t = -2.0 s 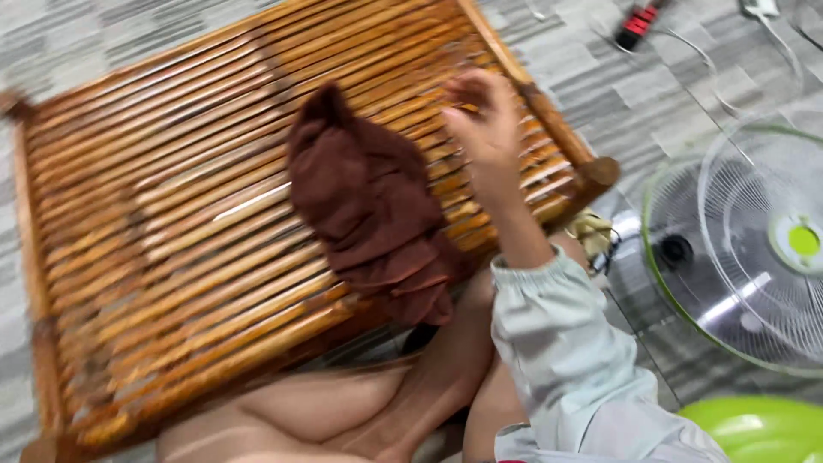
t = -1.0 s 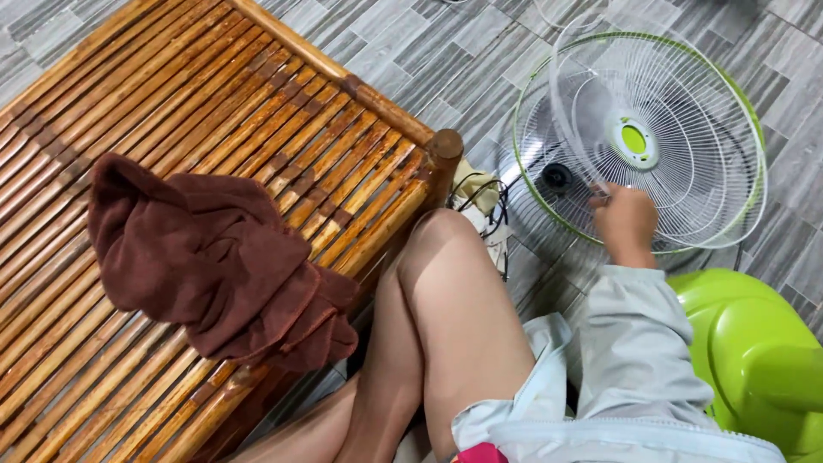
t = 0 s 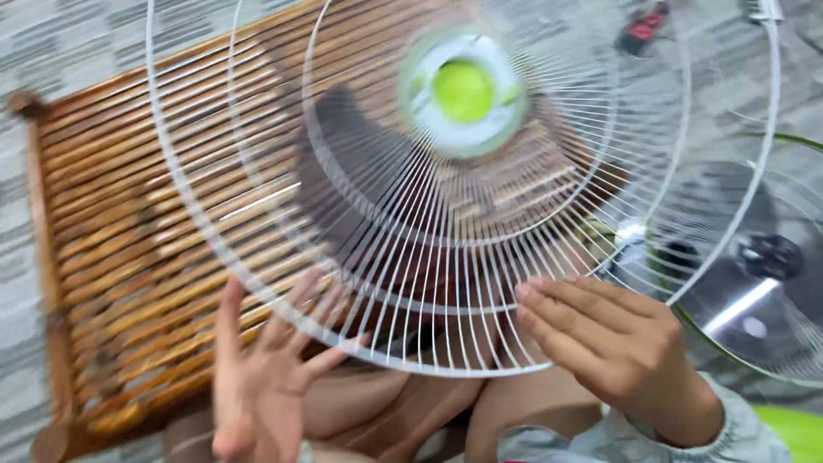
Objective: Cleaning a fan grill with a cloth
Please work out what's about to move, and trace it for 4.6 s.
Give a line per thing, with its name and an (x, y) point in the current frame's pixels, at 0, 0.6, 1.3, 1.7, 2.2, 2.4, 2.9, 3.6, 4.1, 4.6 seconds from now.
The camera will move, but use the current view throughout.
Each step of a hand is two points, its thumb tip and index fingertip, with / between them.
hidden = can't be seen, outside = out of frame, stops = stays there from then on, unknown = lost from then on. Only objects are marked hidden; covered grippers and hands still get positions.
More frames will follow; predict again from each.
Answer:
white wire fan grill with green hub: (463, 93) (208, 157) (98, 191) (250, 183) (268, 184) (254, 193) (237, 175) (238, 153) (251, 177) (225, 175)
brown cloth: (379, 219) (379, 219) (450, 188) (425, 158) (383, 271) (386, 266) (380, 248) (379, 230) (348, 301) (370, 244)
left hand: (243, 427)/(234, 267) (217, 415)/(102, 366) (169, 405)/(32, 393) (219, 338)/(142, 318) (125, 311)/(67, 324) (134, 304)/(67, 277) (157, 317)/(82, 288) (185, 312)/(97, 295) (183, 311)/(85, 286) (182, 310)/(63, 295)
right hand: (537, 324)/(527, 312) (485, 238)/(528, 203) (450, 162)/(440, 141) (380, 212)/(336, 208) (299, 330)/(287, 305) (315, 323)/(287, 306) (301, 240)/(279, 217) (296, 201)/(277, 181) (270, 335)/(242, 327) (297, 239)/(273, 221)

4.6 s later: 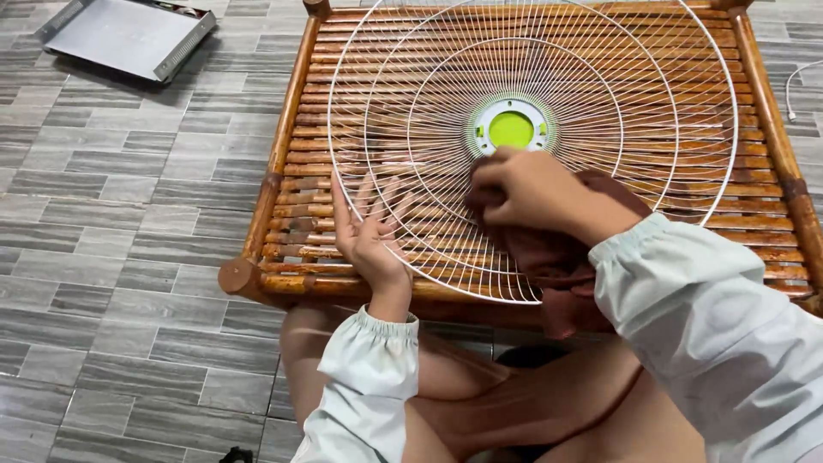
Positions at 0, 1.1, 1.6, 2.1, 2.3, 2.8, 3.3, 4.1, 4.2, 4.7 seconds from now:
white wire fan grill with green hub: (512, 130) (519, 143) (547, 130) (527, 133) (529, 130) (525, 134) (540, 120) (545, 119) (545, 127) (545, 144)
brown cloth: (550, 244) (745, 240) (597, 262) (593, 267) (588, 294) (575, 248) (597, 296) (611, 299) (637, 308) (651, 299)
left hand: (394, 225)/(326, 171) (446, 243)/(391, 189) (483, 273)/(454, 274) (486, 270)/(456, 278) (481, 262)/(460, 281) (503, 277)/(469, 286) (485, 266)/(471, 282) (491, 269)/(475, 270) (506, 272)/(474, 274) (478, 270)/(493, 247)
right hand: (493, 210)/(478, 185) (660, 242)/(611, 195) (500, 269)/(493, 236) (520, 238)/(516, 220) (520, 290)/(515, 283) (532, 186)/(533, 168) (531, 282)/(534, 271) (592, 287)/(589, 291) (622, 289)/(610, 304) (605, 290)/(579, 256)

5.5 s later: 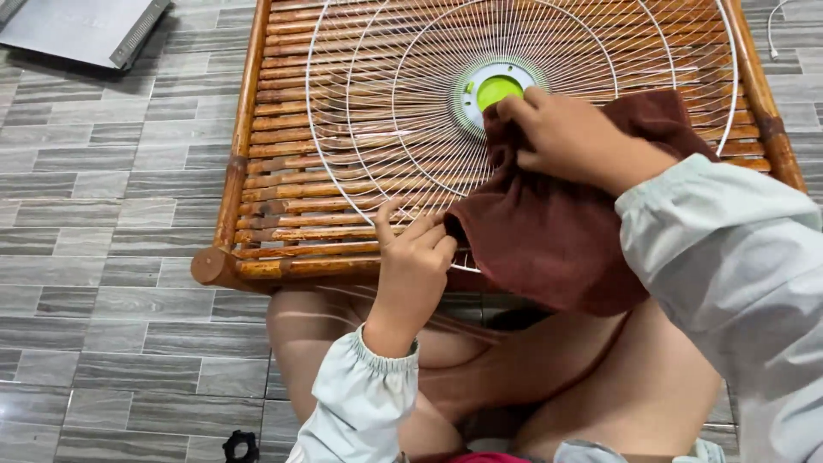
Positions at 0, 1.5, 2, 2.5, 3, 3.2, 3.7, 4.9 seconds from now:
white wire fan grill with green hub: (499, 93) (513, 103) (511, 120) (505, 90) (506, 102) (486, 87) (485, 95) (465, 114)
brown cloth: (566, 219) (557, 245) (520, 267) (561, 222) (516, 248) (540, 221) (492, 242) (522, 244)
left hand: (451, 228)/(455, 243) (401, 211)/(341, 165) (375, 212)/(354, 192) (399, 224)/(372, 195) (378, 207)/(351, 196) (407, 217)/(367, 212) (372, 210)/(367, 199) (335, 201)/(312, 171)
right hand: (524, 156)/(512, 119) (485, 184)/(478, 151) (429, 261)/(399, 232) (491, 152)/(483, 134) (428, 204)/(415, 188) (482, 144)/(480, 127) (394, 219)/(386, 210) (433, 267)/(419, 260)

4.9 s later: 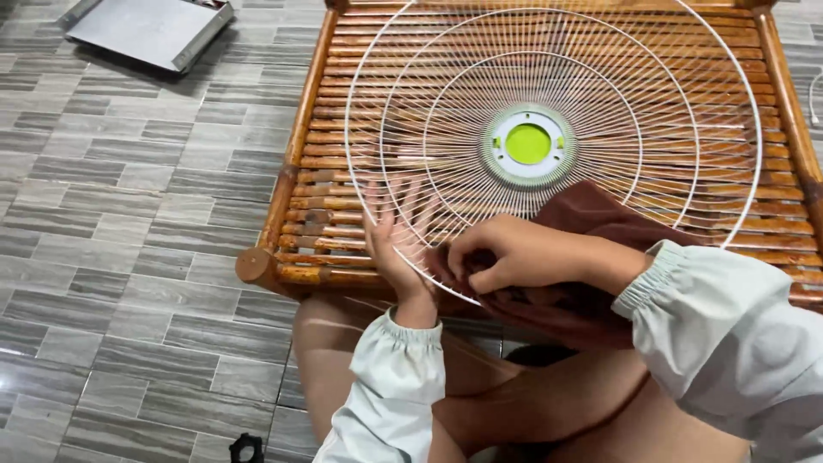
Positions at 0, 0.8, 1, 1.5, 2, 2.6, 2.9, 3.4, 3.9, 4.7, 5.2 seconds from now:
white wire fan grill with green hub: (527, 143) (530, 140) (530, 139) (541, 134) (542, 127) (540, 116) (536, 127) (543, 123) (539, 138) (548, 138) (544, 133)
brown cloth: (572, 277) (570, 267) (575, 266) (581, 244) (600, 238) (587, 226) (572, 249) (576, 237) (559, 252) (562, 252) (572, 248)
left hand: (390, 212)/(368, 181) (395, 216)/(372, 186) (399, 222)/(372, 191) (410, 238)/(382, 195) (418, 224)/(384, 199) (431, 222)/(394, 193) (417, 216)/(376, 196) (420, 212)/(379, 194) (413, 217)/(375, 199) (417, 219)/(393, 201) (420, 220)/(399, 207)
right hand: (479, 288)/(464, 279) (469, 289)/(455, 277) (487, 239)/(475, 225) (478, 288)/(463, 277) (492, 213)/(489, 200) (503, 182)/(502, 170) (477, 268)/(466, 258) (498, 190)/(492, 174) (453, 264)/(444, 253) (471, 235)/(466, 224) (478, 259)/(468, 249)

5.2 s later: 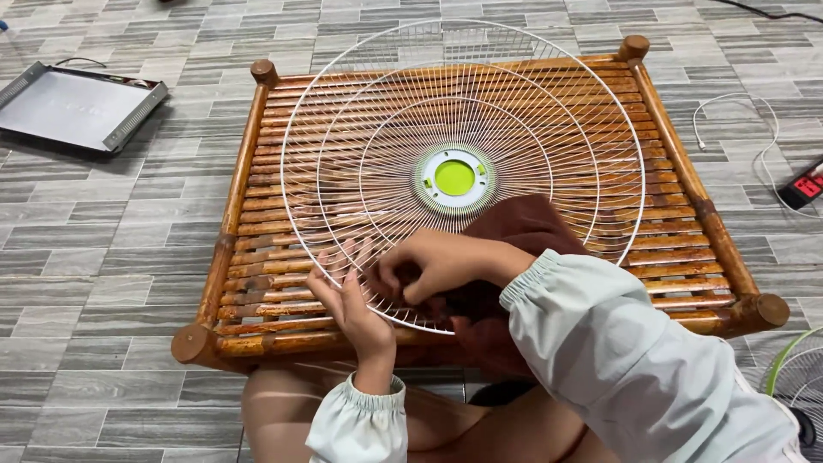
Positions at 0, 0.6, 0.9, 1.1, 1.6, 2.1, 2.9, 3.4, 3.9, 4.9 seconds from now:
white wire fan grill with green hub: (454, 177) (456, 177) (457, 176) (453, 173) (460, 182) (462, 180) (456, 185) (449, 184) (440, 190) (440, 185)
brown cloth: (495, 277) (510, 269) (488, 282) (499, 268) (486, 289) (500, 277) (521, 255) (512, 249) (508, 260) (543, 205)
left hand: (351, 267)/(330, 256) (354, 268)/(330, 257) (354, 269)/(328, 252) (355, 266)/(330, 250) (351, 261)/(327, 251) (327, 270)/(341, 271) (414, 329)/(359, 282) (454, 339)/(382, 294) (470, 351)/(409, 320) (359, 330)/(368, 319)
right hand: (413, 298)/(403, 288) (419, 257)/(409, 233) (401, 300)/(382, 290) (426, 236)/(417, 223) (393, 293)/(375, 279) (401, 298)/(384, 287) (421, 314)/(405, 312) (418, 314)/(404, 313) (404, 334)/(391, 329) (426, 260)/(422, 232)

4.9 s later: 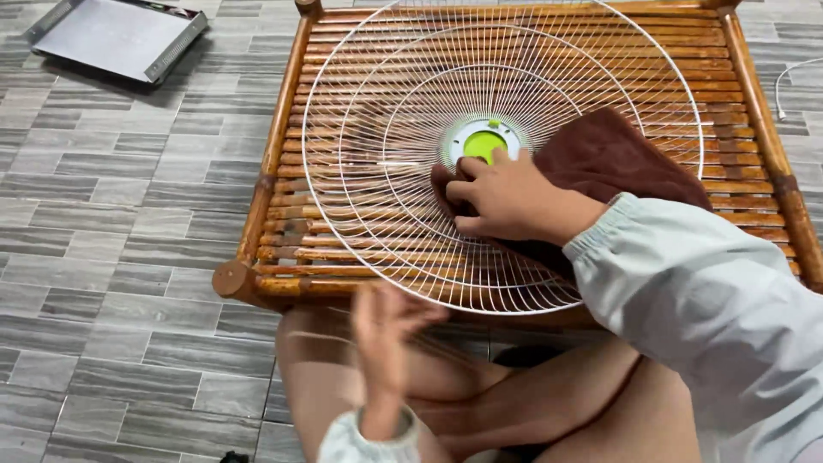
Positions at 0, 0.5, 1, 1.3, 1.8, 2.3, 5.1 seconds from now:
brown cloth: (598, 174) (591, 224) (671, 183) (672, 193) (536, 238) (561, 276) (582, 242)
left hand: (390, 291)/(399, 280) (384, 256)/(359, 219) (397, 259)/(374, 237) (402, 278)/(364, 239) (384, 241)/(392, 209) (326, 195)/(316, 197) (574, 200)/(588, 189)
right hand: (462, 225)/(459, 196) (542, 208)/(499, 175) (600, 220)/(599, 108) (726, 209)/(683, 97) (714, 175)/(659, 165) (716, 164)/(736, 123) (543, 192)/(540, 183)

